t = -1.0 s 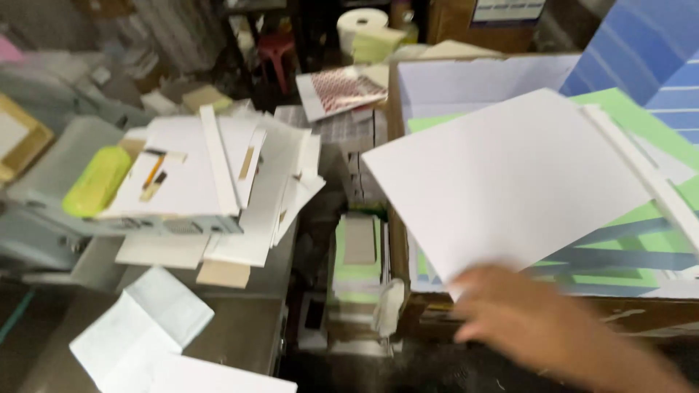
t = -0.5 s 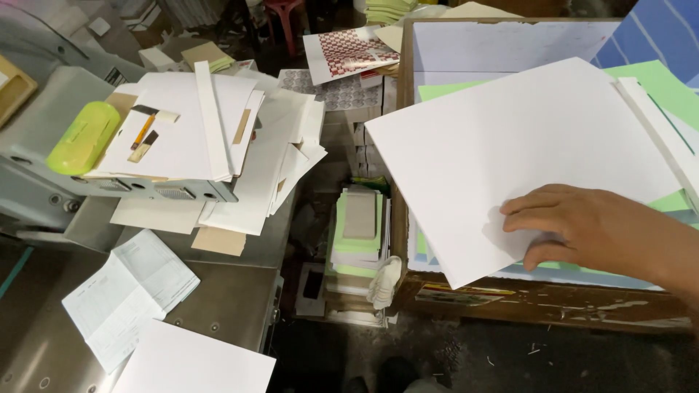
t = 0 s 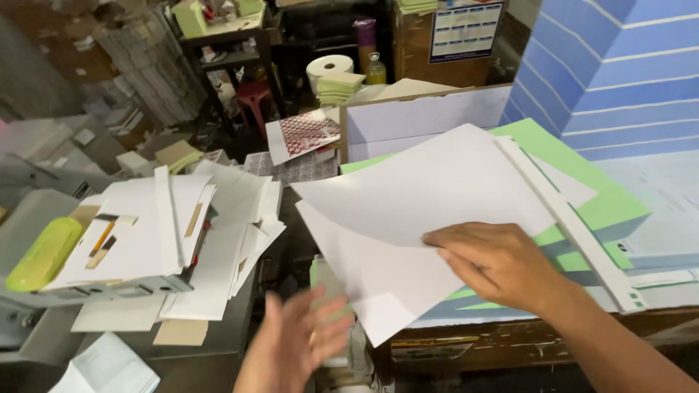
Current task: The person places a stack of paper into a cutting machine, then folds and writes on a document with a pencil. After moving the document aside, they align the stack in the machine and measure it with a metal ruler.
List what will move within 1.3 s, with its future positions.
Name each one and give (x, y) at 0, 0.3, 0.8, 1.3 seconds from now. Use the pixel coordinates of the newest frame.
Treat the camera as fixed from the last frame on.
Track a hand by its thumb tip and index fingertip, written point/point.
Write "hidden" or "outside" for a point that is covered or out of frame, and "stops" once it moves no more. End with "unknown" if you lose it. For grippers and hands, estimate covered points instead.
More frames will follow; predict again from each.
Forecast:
thin bunch of large white sheets: (426, 213) (407, 213) (364, 225) outside
left hand: (268, 295)/(314, 297) (326, 221)/(334, 219) (250, 245)/(251, 220) outside
right hand: (439, 257)/(427, 249) (500, 266)/(510, 206) (572, 236)/(569, 221) unknown

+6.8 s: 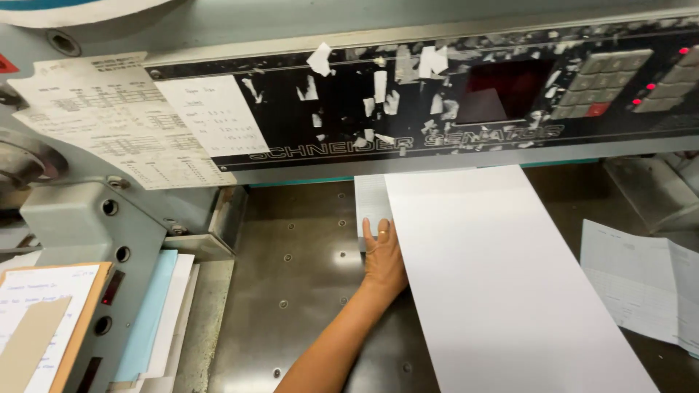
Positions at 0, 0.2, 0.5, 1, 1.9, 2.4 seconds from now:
thin bunch of large white sheets: hidden (472, 262) (432, 211) (425, 205) (424, 207) (419, 206)
thick stack of printed paper: (374, 205) (365, 209) (356, 225) (415, 242) stops
left hand: (417, 256)/(411, 223) (417, 266)/(412, 235) (422, 274)/(407, 233) (422, 277)/(400, 231) (367, 196)/(359, 189) (360, 199)/(357, 200)

